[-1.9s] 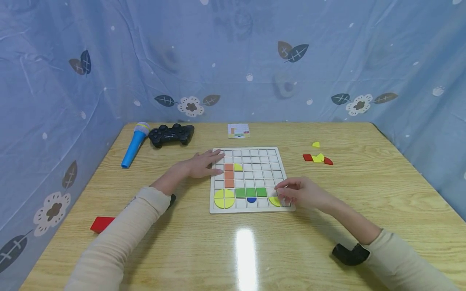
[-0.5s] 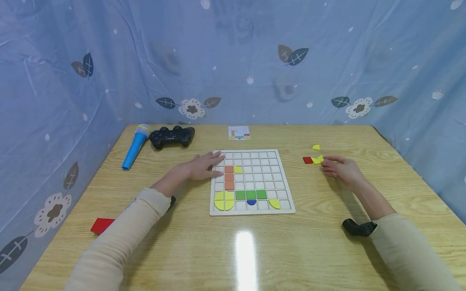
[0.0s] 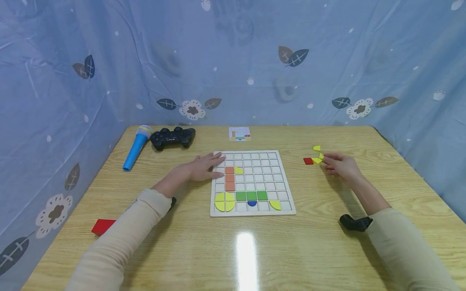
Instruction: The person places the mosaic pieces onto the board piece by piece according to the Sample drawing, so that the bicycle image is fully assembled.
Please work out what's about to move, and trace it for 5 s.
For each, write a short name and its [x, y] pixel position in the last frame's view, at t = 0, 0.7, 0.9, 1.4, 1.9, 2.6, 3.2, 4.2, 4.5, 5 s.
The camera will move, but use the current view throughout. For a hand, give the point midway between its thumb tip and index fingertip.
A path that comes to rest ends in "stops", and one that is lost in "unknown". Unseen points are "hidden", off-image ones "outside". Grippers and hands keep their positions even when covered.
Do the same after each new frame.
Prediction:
yellow quarter-circle mosaic piece: [317, 161] [312, 164] [312, 164] [312, 165] [314, 165] [298, 178] [285, 201] [284, 204] stops
right hand: [327, 156] [319, 159] [315, 160] [311, 163] [313, 165] [302, 177] [290, 200] [291, 197] [307, 179] [333, 154]

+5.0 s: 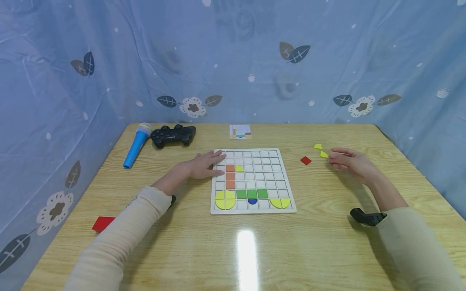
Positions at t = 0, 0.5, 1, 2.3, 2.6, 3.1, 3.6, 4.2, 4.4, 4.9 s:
yellow quarter-circle mosaic piece: [323, 154] [323, 154] [323, 154] [311, 158] [303, 165] [291, 177] [287, 188] [283, 194] stops
right hand: [334, 153] [336, 147] [325, 152] [313, 151] [305, 161] [292, 175] [287, 185] [284, 190] [284, 189] [288, 184]

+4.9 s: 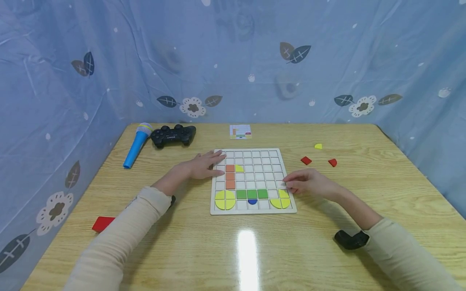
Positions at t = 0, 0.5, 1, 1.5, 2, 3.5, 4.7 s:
yellow quarter-circle mosaic piece: [318, 146] [318, 146] [318, 146] [318, 146] [318, 146] [315, 145] [293, 158]
right hand: [288, 184] [309, 166] [328, 146] [331, 142] [326, 139] [318, 144] [292, 157]

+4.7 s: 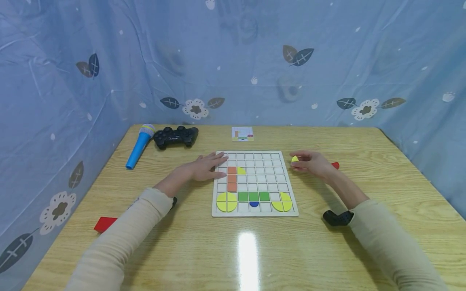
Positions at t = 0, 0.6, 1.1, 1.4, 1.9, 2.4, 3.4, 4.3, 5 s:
yellow quarter-circle mosaic piece: [295, 160] [282, 176] [277, 189] [276, 194] stops
right hand: [295, 160] [284, 174] [278, 187] [276, 192] [275, 187] [273, 191] [313, 164] [340, 157] [334, 162]

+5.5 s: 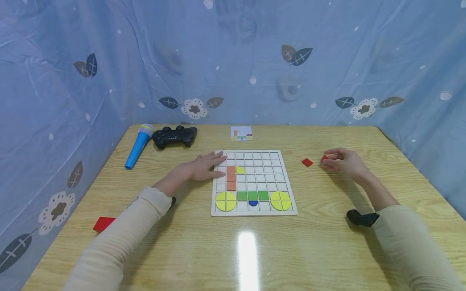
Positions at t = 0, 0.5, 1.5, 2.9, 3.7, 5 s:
red quarter-circle mosaic piece: [324, 159] [303, 164] [275, 184] [273, 187] stops
right hand: [327, 158] [306, 165] [276, 182] [271, 179] [303, 144] [306, 165]

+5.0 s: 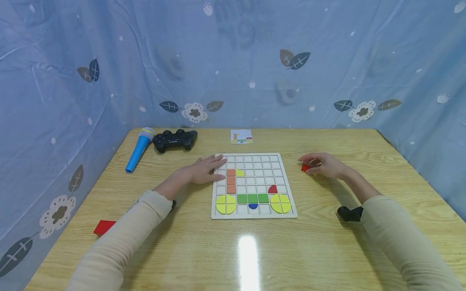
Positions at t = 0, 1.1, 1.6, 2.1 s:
red square mosaic piece: [306, 168] [302, 166] [294, 180] [286, 187]
right hand: [305, 167] [305, 165] [296, 179] [289, 184]

